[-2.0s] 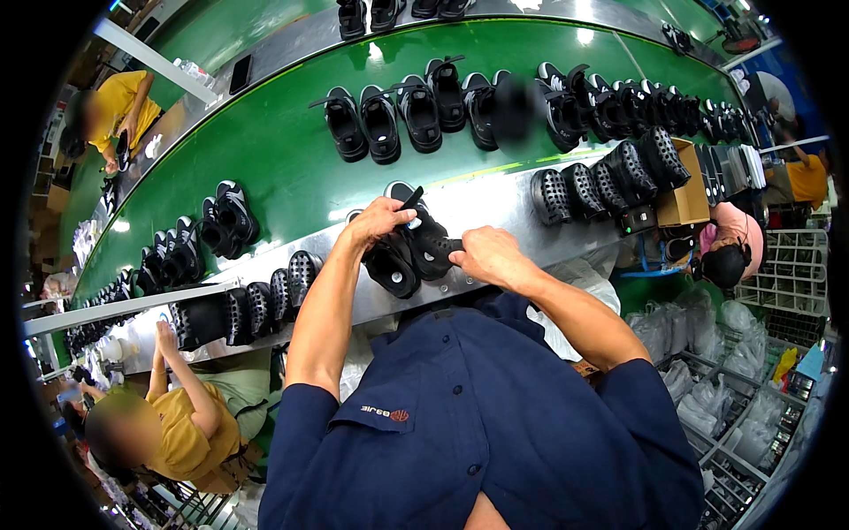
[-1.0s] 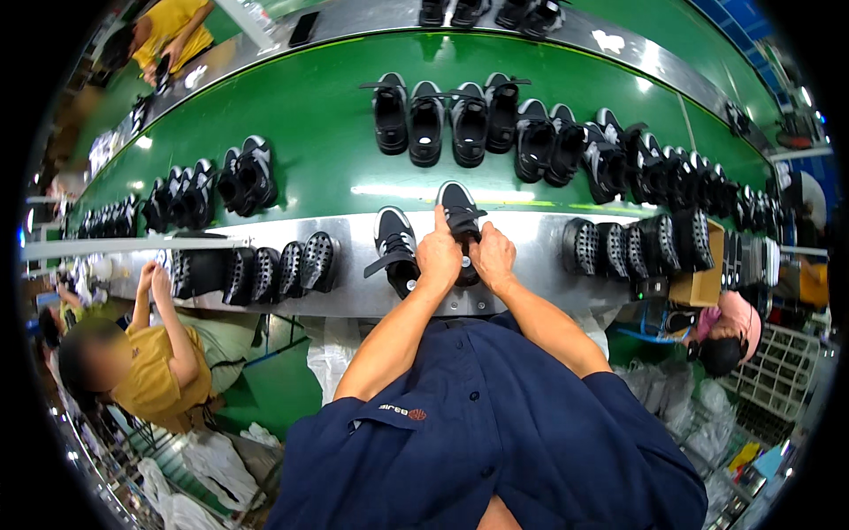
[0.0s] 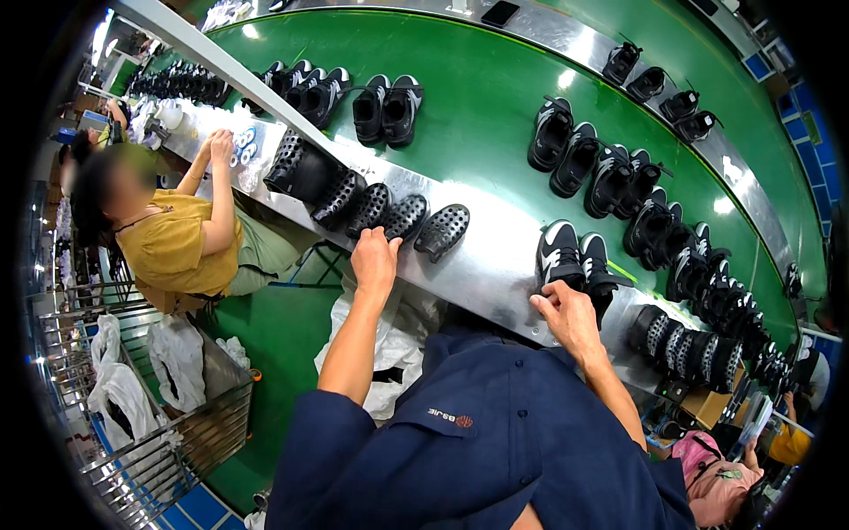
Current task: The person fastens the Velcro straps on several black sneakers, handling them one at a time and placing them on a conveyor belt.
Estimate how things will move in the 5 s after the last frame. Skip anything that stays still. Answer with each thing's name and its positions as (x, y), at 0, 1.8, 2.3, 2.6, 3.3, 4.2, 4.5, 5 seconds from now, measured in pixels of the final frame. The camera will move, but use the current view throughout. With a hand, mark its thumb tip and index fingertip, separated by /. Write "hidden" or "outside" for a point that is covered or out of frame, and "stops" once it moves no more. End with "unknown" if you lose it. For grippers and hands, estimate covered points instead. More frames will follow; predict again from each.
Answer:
black sneaker with Velcro strap: (558, 260) (546, 249) (535, 246) (535, 247) (518, 257) (500, 317) (496, 330) (496, 270)
left hand: (398, 238)/(380, 229) (542, 270)/(543, 264) (523, 263)/(534, 243) (518, 265)/(526, 256) (500, 292)/(486, 265) (469, 313)/(505, 290) (468, 320)/(506, 293) (465, 290)/(462, 268)
right hand: (538, 298)/(550, 291) (540, 286)/(551, 285) (525, 282)/(534, 280) (527, 282)/(531, 282) (509, 290)/(518, 294) (520, 322)/(520, 318) (505, 324)/(509, 319) (561, 297)/(566, 293)

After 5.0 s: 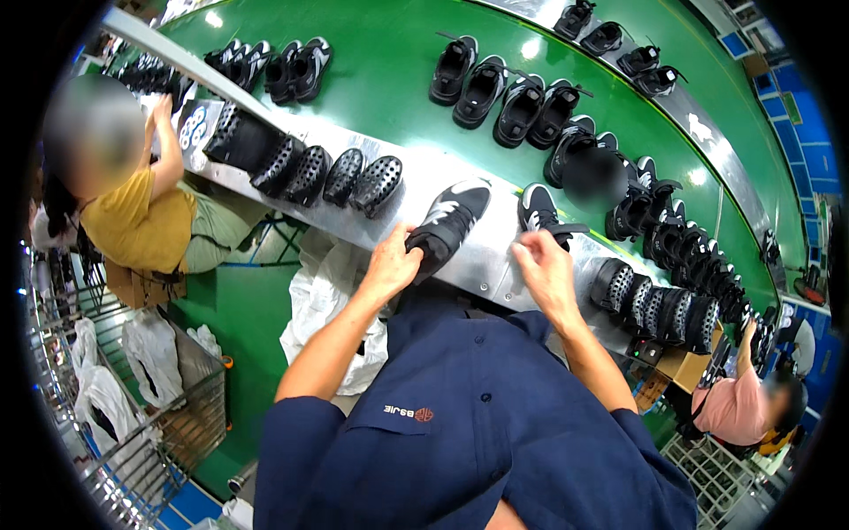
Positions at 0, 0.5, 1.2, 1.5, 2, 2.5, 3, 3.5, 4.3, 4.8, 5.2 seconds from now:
black sneaker with Velcro strap: (446, 228) (446, 203) (448, 210) (448, 210) (448, 210) (448, 210) (448, 210) (448, 210) (448, 210) (452, 207) (461, 208)
black sneaker with Velcro strap: (541, 219) (541, 219) (527, 236) (527, 234) (520, 230) (519, 236) (520, 235) (520, 235) (541, 234) (531, 239) (504, 215)
left hand: (414, 249)/(410, 227) (439, 231)/(438, 219) (506, 259)/(501, 246) (525, 257)/(511, 248) (508, 256)/(497, 253) (511, 246)/(499, 250) (500, 244)/(494, 257) (506, 250)/(499, 260) (512, 286)/(521, 271) (448, 276)/(464, 254) (490, 275)/(487, 255)
right hand: (514, 250)/(520, 247) (457, 237)/(469, 240) (503, 263)/(515, 266) (504, 261)/(507, 261) (504, 262)/(504, 270) (538, 252)/(532, 255) (530, 252)/(526, 257) (516, 260)/(512, 274) (524, 264)/(532, 257) (525, 264)/(539, 252) (518, 240)/(530, 219)

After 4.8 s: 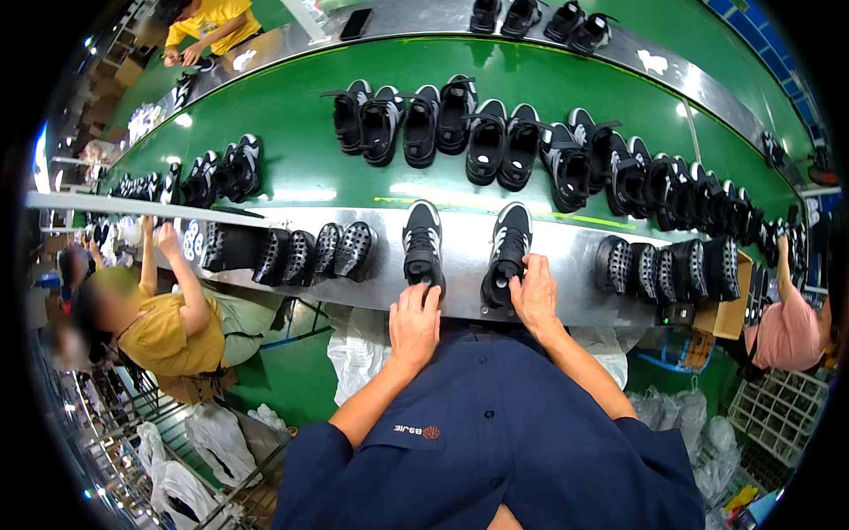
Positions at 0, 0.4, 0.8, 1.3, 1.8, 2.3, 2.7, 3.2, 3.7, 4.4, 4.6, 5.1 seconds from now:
black sneaker with Velcro strap: (423, 249) (432, 247) (275, 155) (259, 162) stops
black sneaker with Velcro strap: (508, 252) (472, 241) (316, 152) (287, 154) stops
black sneaker with Velcro strap: (352, 117) (352, 117) (352, 117) (352, 117) (337, 118) (441, 214) (458, 231) (458, 231) (458, 231) (458, 231) (455, 241) (479, 240)
black sneaker with Velcro strap: (381, 126) (381, 126) (381, 126) (381, 126) (373, 122) (477, 216) (496, 246) (488, 232) (526, 228) (525, 236) (514, 251) (534, 253)
black sneaker with Velcro strap: (486, 142) (486, 142) (486, 142) (512, 112) (476, 108) stops
black sneaker with Velcro strap: (519, 147) (519, 147) (519, 147) (541, 113) (507, 118) stops
black perforated plastic shoe insert: (612, 264) (612, 264) (612, 264) (612, 264) (612, 264) (612, 264) (612, 264) (531, 277) hidden hidden hidden hidden
left hand: (441, 313)/(447, 290) (481, 299)/(473, 281) (318, 190)/(307, 183) (332, 179)/(331, 146) (369, 149)/(358, 141) (473, 280)/(468, 256) (488, 257)/(482, 234) (506, 245)/(498, 237) (531, 251)/(535, 239) (514, 265)/(500, 229) (469, 276)/(440, 255) (360, 277)/(355, 275)
right hand: (514, 276)/(523, 260) (497, 257)/(503, 232) (491, 196)/(499, 153) (516, 153)/(533, 147) (427, 160)/(429, 140) (482, 236)/(496, 221) (634, 288)/(653, 298) (554, 302)/(572, 308) (526, 268)/(532, 268) (536, 260)/(541, 255) (530, 270)/(535, 267) (548, 279)/(562, 275)

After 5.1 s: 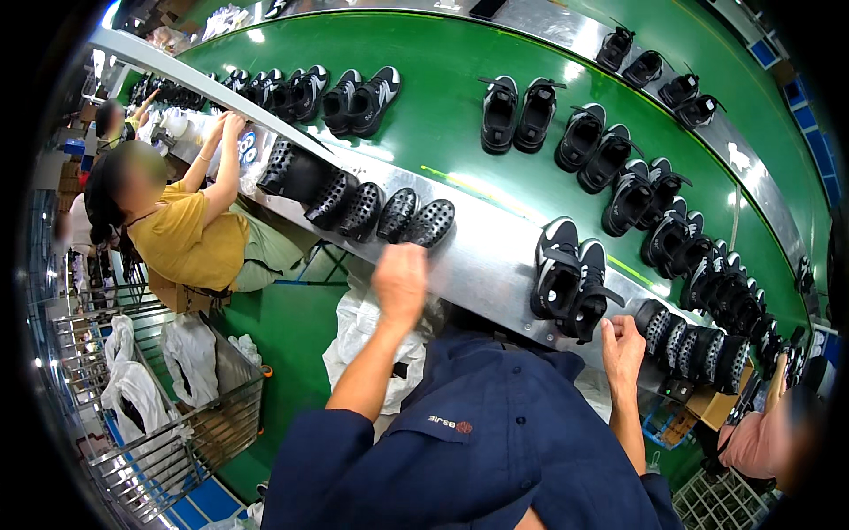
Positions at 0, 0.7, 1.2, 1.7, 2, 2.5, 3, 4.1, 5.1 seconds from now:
black sneaker with Velcro strap: (556, 266) (556, 266) (561, 262) (542, 248) (534, 250) (527, 261) (530, 255) (521, 183) (359, 99)
black sneaker with Velcro strap: (586, 289) (586, 289) (586, 289) (586, 289) (586, 289) (586, 289) (586, 289) (561, 211) (387, 103)
black sneaker with Velcro strap: (580, 136) (580, 136) (580, 136) (580, 136) (580, 136) (580, 136) (580, 136) (580, 136) (550, 125)
black sneaker with Velcro strap: (606, 158) (606, 158) (606, 158) (606, 158) (606, 158) (606, 158) (606, 158) (606, 158) (583, 135)
black perforated plastic shoe insert: (428, 224) (509, 256) (555, 319) (547, 279) hidden hidden hidden hidden hidden
left hand: (425, 256)/(420, 251) (490, 291)/(481, 263) (559, 282)/(555, 273) (543, 265)/(549, 260) (529, 262)/(532, 256) (514, 284)/(515, 274) (517, 300)/(520, 285) (520, 268)/(532, 251) (408, 138)/(414, 121)
right hand: (596, 320)/(607, 320) (498, 280)/(499, 274) (553, 339)/(571, 343) (544, 293)/(558, 289) (528, 280)/(542, 279) (535, 288)/(547, 289) (528, 291)/(541, 289) (594, 263)/(594, 255) (543, 165)/(560, 145)

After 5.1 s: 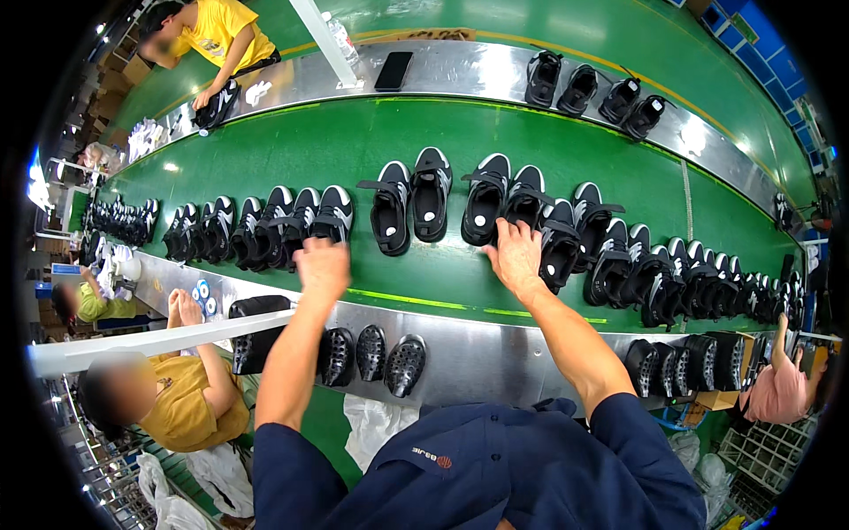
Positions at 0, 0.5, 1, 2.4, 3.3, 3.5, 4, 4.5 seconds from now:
black sneaker with Velcro strap: (391, 208) (382, 214) (440, 291) (493, 347) (496, 355) (536, 357) stops
black sneaker with Velcro strap: (430, 193) (419, 211) (496, 299) (558, 339) (542, 355) (575, 361) stops
black sneaker with Velcro strap: (486, 199) (457, 206) stops
black sneaker with Velcro strap: (523, 203) (498, 211) stops
black perforated plastic shoe insert: (371, 352) (371, 352) (371, 352) (371, 352) (371, 352) (371, 352) (353, 354) (522, 419)
left hand: (346, 267)/(345, 246) (419, 248)/(404, 245) (481, 350)/(462, 340) (557, 344)/(550, 339) (496, 375)/(486, 351) (510, 383)/(505, 366) (364, 377)/(345, 375) (530, 406)/(514, 356)
right hand: (489, 249)/(501, 220) (477, 245)/(479, 212) (531, 243)/(535, 226) (550, 366)/(563, 361) (556, 359)/(565, 353) (584, 375)/(599, 367) (506, 408)/(518, 403) (530, 426)/(523, 428)

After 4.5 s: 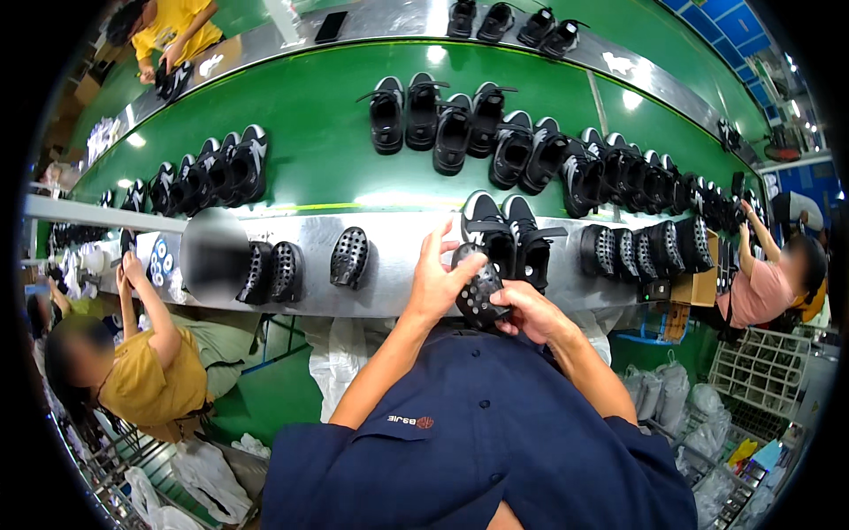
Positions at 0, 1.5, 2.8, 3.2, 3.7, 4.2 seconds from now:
black sneaker with Velcro strap: (487, 231) (463, 240) (457, 268) (456, 270) (453, 298) (455, 305)
left hand: (485, 270)/(459, 225) (465, 267)/(454, 241) (441, 294)/(441, 285) (435, 300)/(434, 287) (408, 310)/(418, 279) (414, 310)/(433, 278)
right hand: (490, 294)/(484, 303) (477, 264)/(496, 247) (455, 275)/(464, 274) (454, 271)/(457, 270) (467, 283)/(469, 281) (466, 296)/(468, 297)

